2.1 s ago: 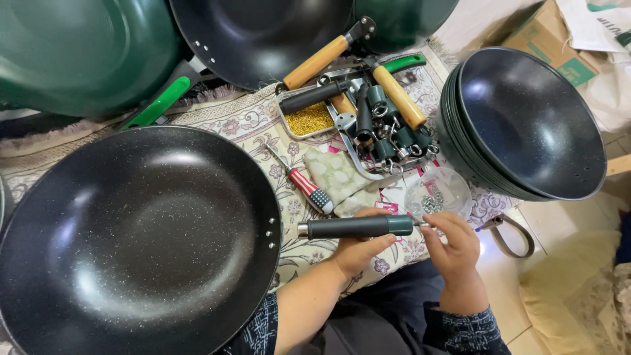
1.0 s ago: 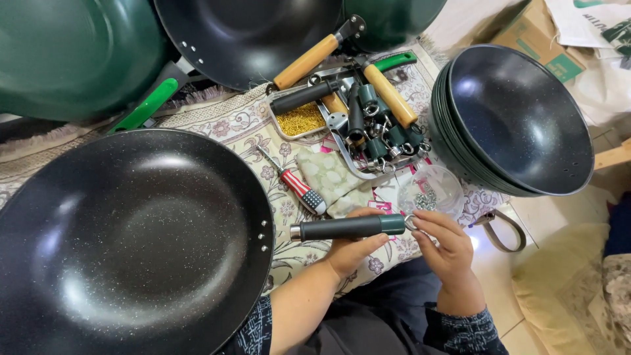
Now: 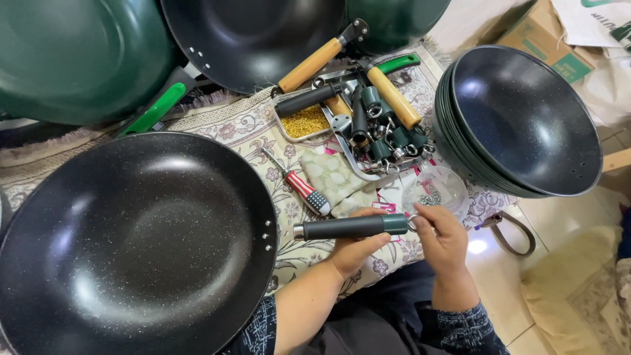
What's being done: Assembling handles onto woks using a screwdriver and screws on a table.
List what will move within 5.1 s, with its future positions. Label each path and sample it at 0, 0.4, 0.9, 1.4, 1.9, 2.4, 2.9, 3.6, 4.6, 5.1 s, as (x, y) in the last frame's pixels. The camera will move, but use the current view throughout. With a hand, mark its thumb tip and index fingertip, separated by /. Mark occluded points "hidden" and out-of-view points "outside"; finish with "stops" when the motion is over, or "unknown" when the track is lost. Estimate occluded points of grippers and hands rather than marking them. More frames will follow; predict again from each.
right hand: (416, 217)/(415, 206) (414, 228)/(417, 220) (406, 234)/(414, 214) (417, 218)/(416, 205) (411, 225)/(413, 217) (408, 235)/(419, 215) (415, 219)/(410, 214) (416, 217)/(414, 213) (413, 225)/(413, 217) (406, 231)/(414, 222)

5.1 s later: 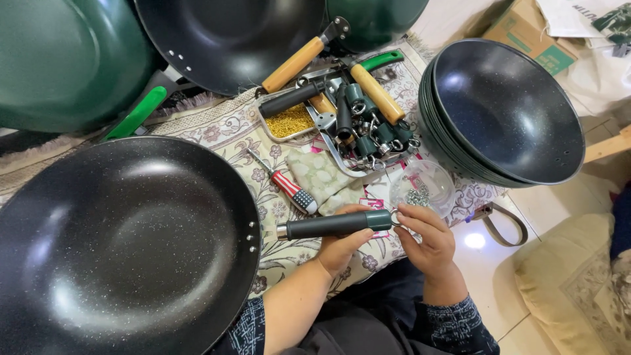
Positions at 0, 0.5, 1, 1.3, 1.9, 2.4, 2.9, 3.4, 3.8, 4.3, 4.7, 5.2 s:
speckled black wok with grey handle: (124, 248) (124, 246) (116, 253) (126, 262) (126, 262) (128, 255) (126, 262) (126, 267) (121, 271) (122, 275) (127, 271) (108, 289)
metal hanging ring screw: (396, 217) (398, 215) (399, 217) (403, 217) (404, 222) (400, 226) (397, 222) (392, 204) (378, 172) (377, 179) (380, 185) (373, 200)
left hand: (381, 234)/(374, 209) (377, 233)/(372, 209) (373, 232)/(369, 206) (364, 226)/(368, 217) (378, 233)/(388, 218) (371, 223)/(363, 207) (372, 222)/(360, 202) (359, 214)/(357, 188) (321, 200)/(324, 179) (318, 202)/(323, 185) (319, 206)/(326, 190) (346, 209)/(349, 185)
right hand: (392, 225)/(398, 217) (390, 219)/(394, 211) (393, 214)/(397, 204) (394, 210)/(399, 202) (397, 214)/(393, 202) (391, 210)/(383, 206) (393, 204)/(378, 209) (393, 183)/(379, 189) (376, 154)/(367, 156) (384, 165)/(369, 166) (388, 170)/(373, 175) (388, 193)/(380, 179)

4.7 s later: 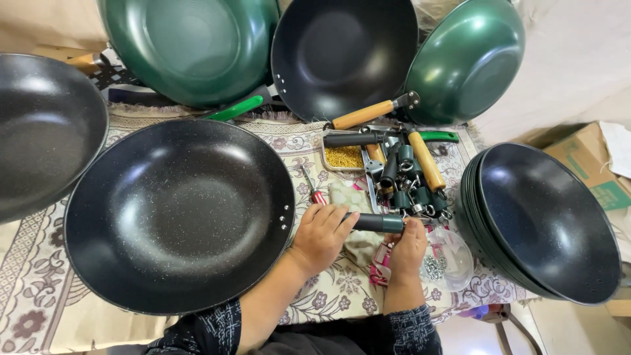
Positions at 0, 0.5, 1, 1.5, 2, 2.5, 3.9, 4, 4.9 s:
speckled black wok with grey handle: (180, 216) (165, 222) (184, 213) stops
left hand: (350, 221)/(360, 209) (372, 232)/(381, 212) (377, 253)/(386, 247) (367, 255)/(381, 246) (363, 254)/(378, 247) (365, 256)/(378, 248) (377, 263)/(385, 255) (384, 267)/(392, 252) (387, 257)/(398, 257)
right hand: (417, 221)/(402, 222) (411, 236)/(409, 221) (367, 173)/(359, 161) (341, 157)/(335, 155) (337, 156)/(340, 159) (334, 162)/(334, 160) (456, 246)/(456, 238) (448, 259)/(448, 251) (451, 278)/(451, 271)

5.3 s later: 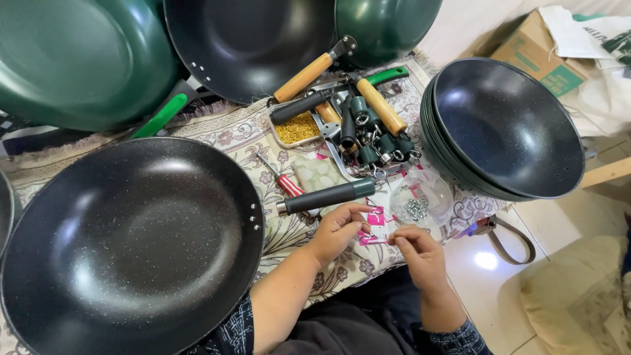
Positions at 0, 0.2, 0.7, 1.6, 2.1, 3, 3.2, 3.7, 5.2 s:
pink and white paper tag: (376, 216) (376, 216) (376, 216) (376, 216) (370, 218) (369, 224) (371, 224) (370, 229) (373, 235)
left hand: (357, 227)/(370, 211) (362, 229)/(376, 215) (367, 232)/(382, 219) (362, 224)/(372, 218) (356, 222)/(367, 215) (361, 238)/(373, 217) (358, 235)/(370, 214) (356, 241)/(368, 216) (360, 243)/(371, 223)
right hand: (399, 242)/(397, 236) (395, 237)/(390, 230) (371, 240)/(370, 228) (413, 225)/(414, 219) (372, 229)/(374, 207) (366, 228)/(362, 227) (378, 230)/(381, 217) (397, 228)/(388, 224) (394, 219)/(385, 220)

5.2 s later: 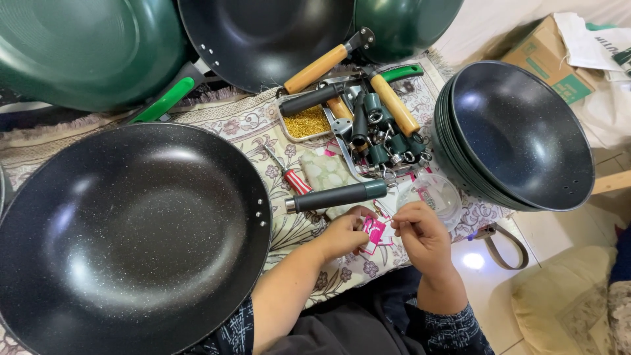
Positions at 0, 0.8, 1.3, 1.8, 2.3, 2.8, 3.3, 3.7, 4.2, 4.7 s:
left hand: (363, 240)/(375, 220) (364, 239)/(376, 220) (363, 238)/(375, 221) (364, 238)/(375, 218) (365, 240)/(375, 204) (366, 229)/(378, 220) (366, 222)/(373, 213) stops
right hand: (402, 218)/(393, 218) (400, 216)/(393, 217) (400, 215)/(391, 217) (394, 218)/(384, 216) (380, 225)/(374, 212) (373, 229)/(368, 219) (383, 231)/(379, 219) (387, 231)/(383, 224) (359, 242)/(368, 242) (378, 234)/(377, 230)

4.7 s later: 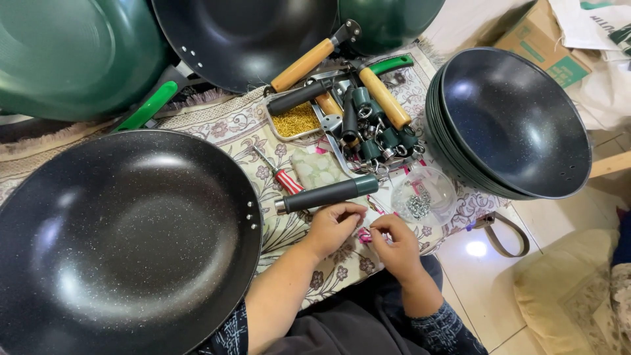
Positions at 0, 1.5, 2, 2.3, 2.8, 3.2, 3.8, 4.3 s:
pink and white paper tag: (367, 223) (394, 227) (384, 218) (379, 213) (368, 212) (367, 208) (369, 207) hidden
left hand: (356, 218)/(365, 212) (399, 216)/(410, 216) (409, 213)/(412, 215) (386, 188)/(394, 179) (374, 185)/(377, 175) (375, 176)/(374, 177) (374, 179)/(371, 180) (377, 180)/(379, 182)
right hand: (372, 231)/(371, 227) (382, 222)/(387, 208) (385, 215)/(386, 216) (389, 202)/(387, 199) (381, 189)/(379, 188) (380, 181)/(378, 184) (382, 188)/(382, 183) (382, 199)/(383, 184)

